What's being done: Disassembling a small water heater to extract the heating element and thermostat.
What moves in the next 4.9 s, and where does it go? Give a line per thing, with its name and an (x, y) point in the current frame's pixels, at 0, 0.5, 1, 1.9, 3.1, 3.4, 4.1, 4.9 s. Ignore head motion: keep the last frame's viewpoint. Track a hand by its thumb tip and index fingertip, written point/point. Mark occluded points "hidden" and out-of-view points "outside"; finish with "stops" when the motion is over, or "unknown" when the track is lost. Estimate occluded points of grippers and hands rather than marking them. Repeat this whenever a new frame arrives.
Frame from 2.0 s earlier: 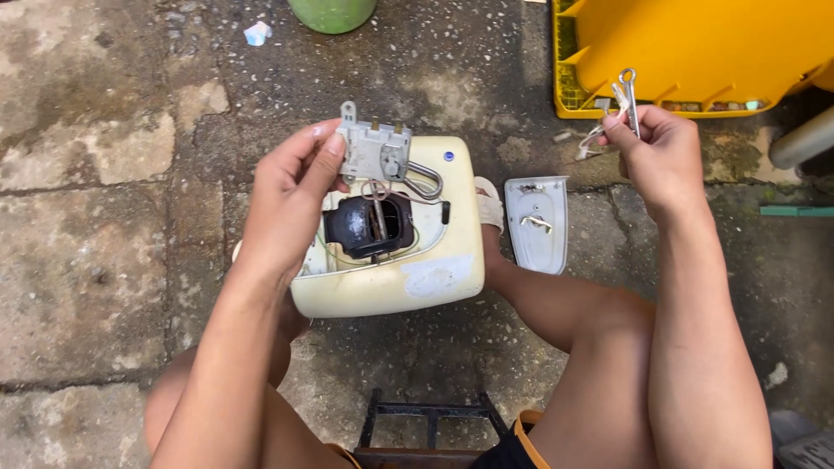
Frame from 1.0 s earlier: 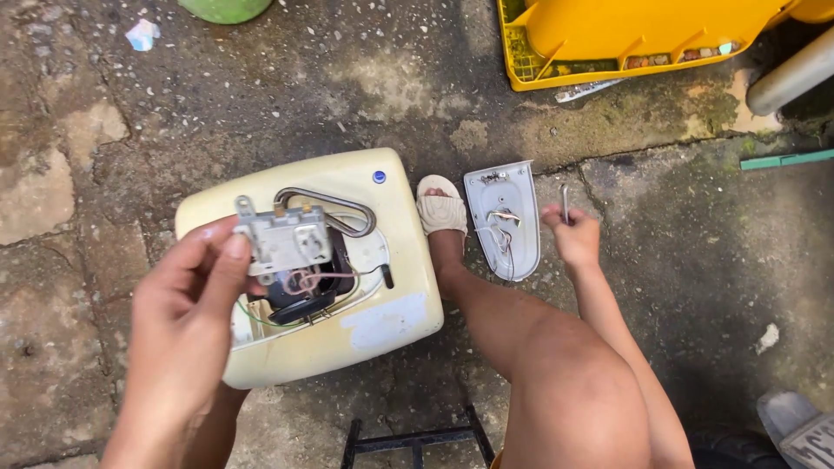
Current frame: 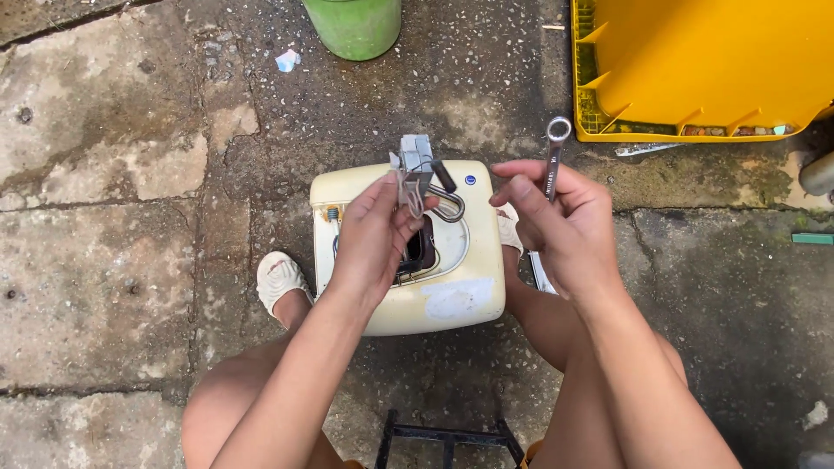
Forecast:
gray thermostat with capillary probe: (416, 159) (348, 166) (328, 174) (367, 148) (572, 249) (561, 241) stops
silver ring wrench: (554, 163) (483, 179) (462, 206) (506, 151) (611, 256) (575, 265) (569, 239) (551, 153)
looped metal heating element: (440, 206) (440, 206) (440, 206) (440, 206) (440, 206) (440, 206) (440, 206) (393, 201)
black oval rubber gasket: (393, 269) (393, 269) (393, 269) (393, 269) (393, 269) (393, 269) (393, 269) (396, 249)
left hand: (392, 182)/(416, 175) (317, 170)/(328, 160) (304, 166)/(312, 160) (340, 170)/(351, 164) (439, 211)/(442, 196) (425, 222)/(433, 215) (381, 196)/(380, 172) (386, 261)/(387, 248)
right hand: (515, 179)/(503, 168) (449, 196)/(455, 167) (439, 215)/(429, 205) (454, 181)/(456, 165) (599, 253)/(589, 252) (578, 258)/(581, 253) (574, 273)/(588, 271) (528, 178)/(515, 164)

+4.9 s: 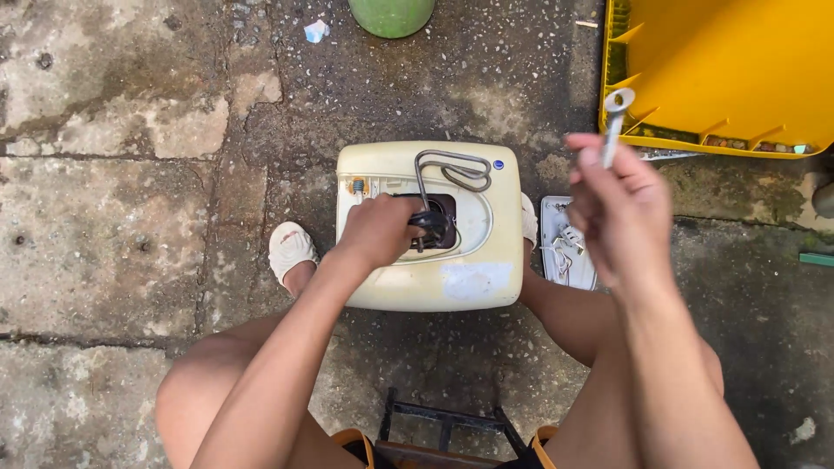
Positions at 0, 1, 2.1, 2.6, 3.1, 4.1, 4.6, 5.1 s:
silver ring wrench: (612, 133) (486, 104) (498, 114) (500, 100) (492, 98) (462, 130) (483, 118) (462, 118)
looped metal heating element: (426, 176) (383, 90) (388, 43) (384, 42) (406, 70) (440, 163) (434, 133) (417, 154)
black oval rubber gasket: (427, 223) (418, 116) (423, 96) (419, 97) (426, 126) (435, 170) (429, 151) (409, 164)
left hand: (417, 234)/(418, 221) (415, 97)/(416, 113) (412, 106)/(414, 92) (408, 104)/(412, 90) (411, 112)/(422, 112) (431, 136)/(437, 150) (417, 124)/(428, 138) (411, 142)/(412, 151)
right hand: (585, 157)/(573, 142) (455, 135)/(459, 123) (447, 143)/(467, 117) (453, 117)/(468, 103) (463, 108)/(463, 95) (449, 126)/(449, 121) (463, 117)/(463, 108) (445, 131)/(440, 111)

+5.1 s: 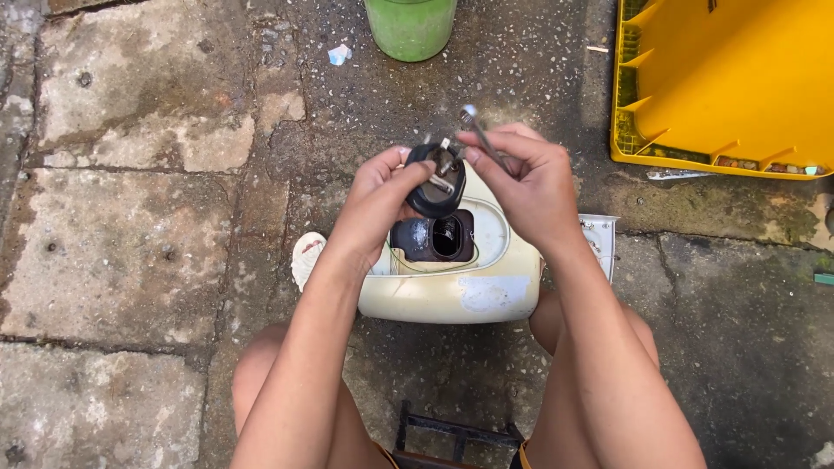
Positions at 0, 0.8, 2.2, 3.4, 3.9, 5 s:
silver ring wrench: (485, 139) (479, 147) (494, 151) (477, 161) (517, 183) (583, 211)
looped metal heating element: (439, 172) (433, 111) (404, 70) (400, 49) (406, 41) (396, 45)
black oval rubber gasket: (435, 181) (443, 169) (420, 126) (421, 127) (433, 135) (428, 140)
left hand: (437, 161)/(437, 169) (453, 168)/(455, 155) (403, 142)/(408, 126) (411, 141)/(414, 130) (418, 151)/(420, 140) (415, 155)/(416, 147)
right hand: (468, 150)/(465, 133) (466, 155)/(467, 148) (508, 162)/(500, 161) (481, 180)/(476, 185) (515, 202)/(498, 203) (544, 220)/(512, 240)

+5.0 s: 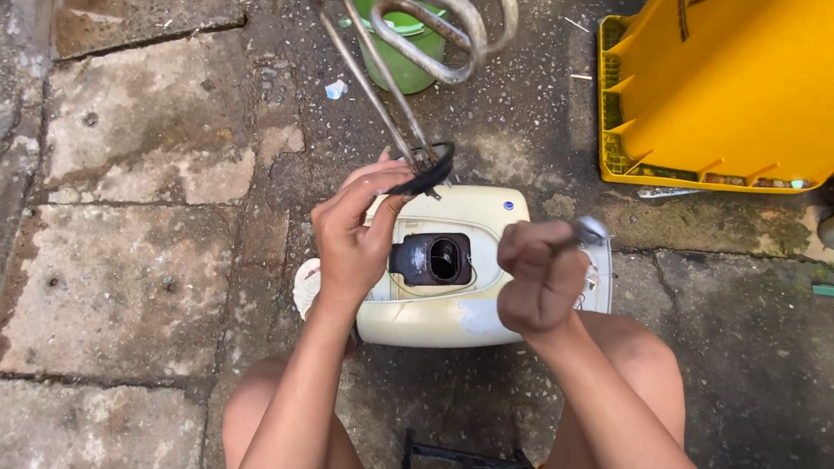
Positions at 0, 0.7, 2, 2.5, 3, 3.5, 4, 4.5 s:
silver ring wrench: (573, 236) (563, 269) hidden (545, 237) (617, 327) (615, 263) (652, 296) (521, 211)
looped metal heating element: (394, 89) (377, 91) (382, 95) (385, 95) (386, 98) (383, 97) (374, 92) (372, 91)
black oval rubber gasket: (425, 172) (412, 171) (409, 165) (412, 163) (415, 167) (412, 166) (405, 157) (408, 165)
left hand: (413, 186)/(414, 179) (401, 186)/(399, 180) (398, 181)/(394, 174) (401, 178)/(401, 173) (395, 186)/(403, 177) (403, 183)/(399, 174) (396, 176)/(394, 168) (399, 183)/(397, 176)
right hand: (537, 245)/(507, 264) (527, 261)/(492, 271) (463, 244)/(453, 265) (500, 265)/(476, 286) (549, 317)/(513, 319) (543, 274)/(508, 283) (599, 308)/(555, 280) (512, 262)/(489, 256)

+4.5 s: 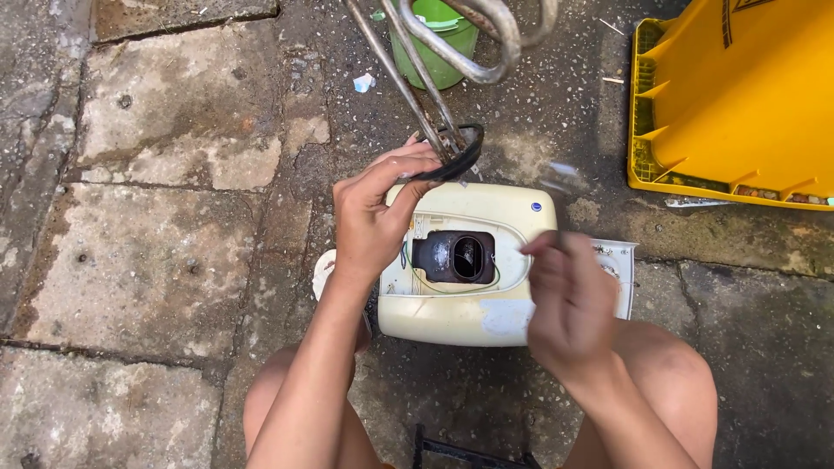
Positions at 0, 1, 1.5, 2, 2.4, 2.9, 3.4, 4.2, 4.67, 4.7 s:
silver ring wrench: (562, 208) (562, 225) (641, 314) (648, 327) (500, 226) (492, 230) (478, 233) (486, 225) (545, 237) (548, 226)
right hand: (549, 259)/(525, 252) (526, 262)/(509, 268) (546, 289)/(532, 296) (586, 314)/(557, 306) (504, 259)/(487, 269) (488, 249)/(474, 265) (476, 248)/(464, 265) (481, 241)/(467, 258) (520, 237)/(496, 253) (523, 232)/(501, 247)

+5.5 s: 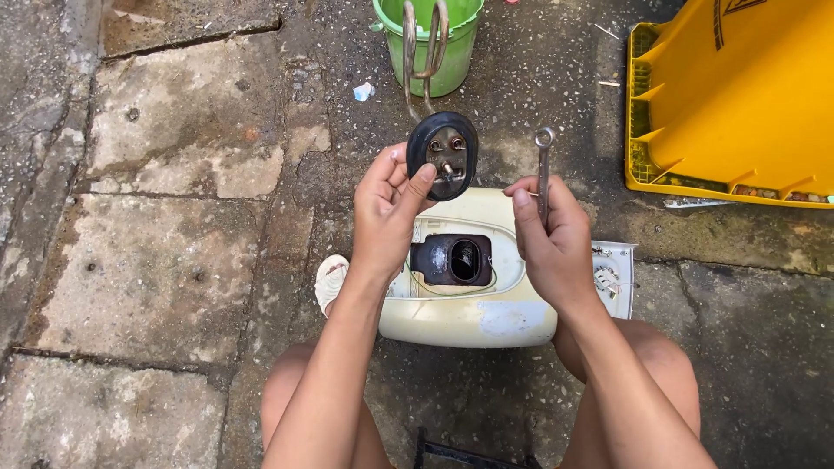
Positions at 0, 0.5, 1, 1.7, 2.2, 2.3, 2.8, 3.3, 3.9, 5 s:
silver ring wrench: (543, 180) (532, 170) (566, 173) (593, 190) (547, 190) (535, 191) (492, 191) (490, 186) (504, 180) (560, 205)
looped metal heating element: (427, 98) (429, 91) (501, 125) (539, 155) (503, 175) (493, 177) (458, 180) (453, 182) (459, 194) (435, 217)
black oval rubber gasket: (442, 155) (446, 157) (500, 184) (539, 206) (506, 222) (496, 225) (463, 228) (463, 224) (475, 217) (536, 233)
left hand: (429, 164)/(432, 147) (433, 168)/(433, 148) (485, 192)/(489, 176) (533, 214)/(523, 175) (503, 229)/(501, 182) (493, 232)/(491, 186) (459, 236)/(455, 191) (460, 232)/(457, 190) (476, 227)/(463, 188) (421, 184)/(414, 168)
right hand: (525, 194)/(510, 193) (537, 197)/(515, 195) (525, 196)/(527, 175) (552, 207)/(565, 179) (511, 214)/(518, 188) (501, 219)/(507, 190) (476, 226)/(478, 201) (464, 217)/(471, 191) (480, 200)/(486, 177) (536, 217)/(539, 212)

